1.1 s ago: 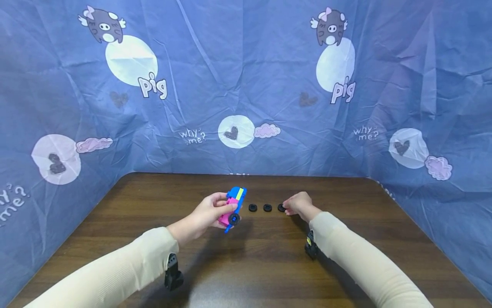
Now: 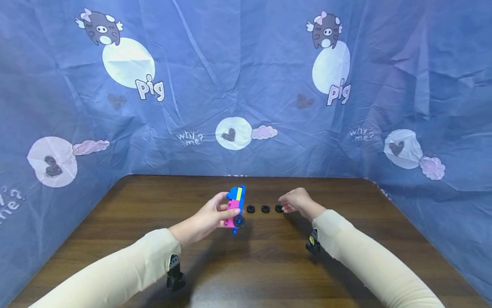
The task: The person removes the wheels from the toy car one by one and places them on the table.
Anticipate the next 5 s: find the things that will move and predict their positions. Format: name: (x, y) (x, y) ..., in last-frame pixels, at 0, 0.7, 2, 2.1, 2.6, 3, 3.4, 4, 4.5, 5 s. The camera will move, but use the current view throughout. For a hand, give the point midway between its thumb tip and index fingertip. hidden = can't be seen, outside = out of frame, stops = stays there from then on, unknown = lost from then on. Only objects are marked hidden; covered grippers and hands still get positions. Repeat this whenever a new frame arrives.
pink and blue toy block car: (235, 208) (237, 206) (249, 204) (248, 205) (246, 205) (246, 203) (246, 202) (243, 200) (238, 203) (233, 210)
small black toy wheel: (239, 221) (240, 219) (253, 216) (251, 217) (249, 217) (249, 214) (250, 213) (249, 209) (258, 203) (272, 200)
left hand: (235, 201) (238, 198) (248, 198) (248, 199) (246, 198) (246, 197) (246, 196) (242, 193) (238, 195) (234, 202)
right hand: (276, 198) (265, 204) (250, 220) (250, 221) (246, 219) (246, 218) (248, 216) (250, 204) (260, 199) (273, 196)

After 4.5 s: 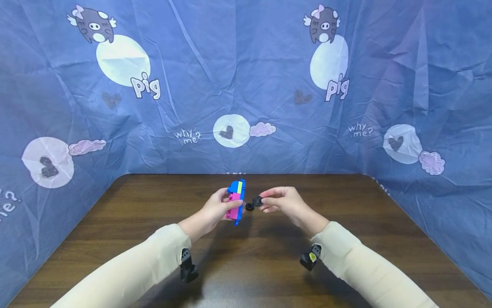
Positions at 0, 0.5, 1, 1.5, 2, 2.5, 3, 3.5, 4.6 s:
pink and blue toy block car: (236, 201) (231, 208) (226, 216) (227, 220) (227, 221) (224, 217) (226, 218) (229, 220) (232, 209)
small black toy wheel: (257, 201) (271, 198) (285, 197) (291, 202) (291, 204) stops
left hand: (236, 193) (232, 200) (227, 206) (230, 209) (230, 211) (226, 208) (226, 211) (230, 212) (233, 205)
right hand: (258, 197) (271, 194) (284, 193) (289, 198) (288, 201) (289, 201) (290, 195) (274, 191) (245, 198)

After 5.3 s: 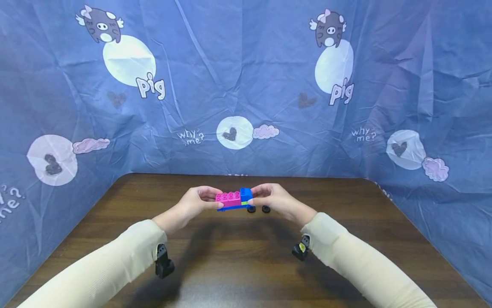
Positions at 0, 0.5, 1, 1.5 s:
pink and blue toy block car: (234, 200) (234, 208) (249, 218) (260, 226)
left hand: (222, 197) (222, 206) (236, 214) (245, 222)
right hand: (247, 195) (247, 205) (261, 214) (270, 222)

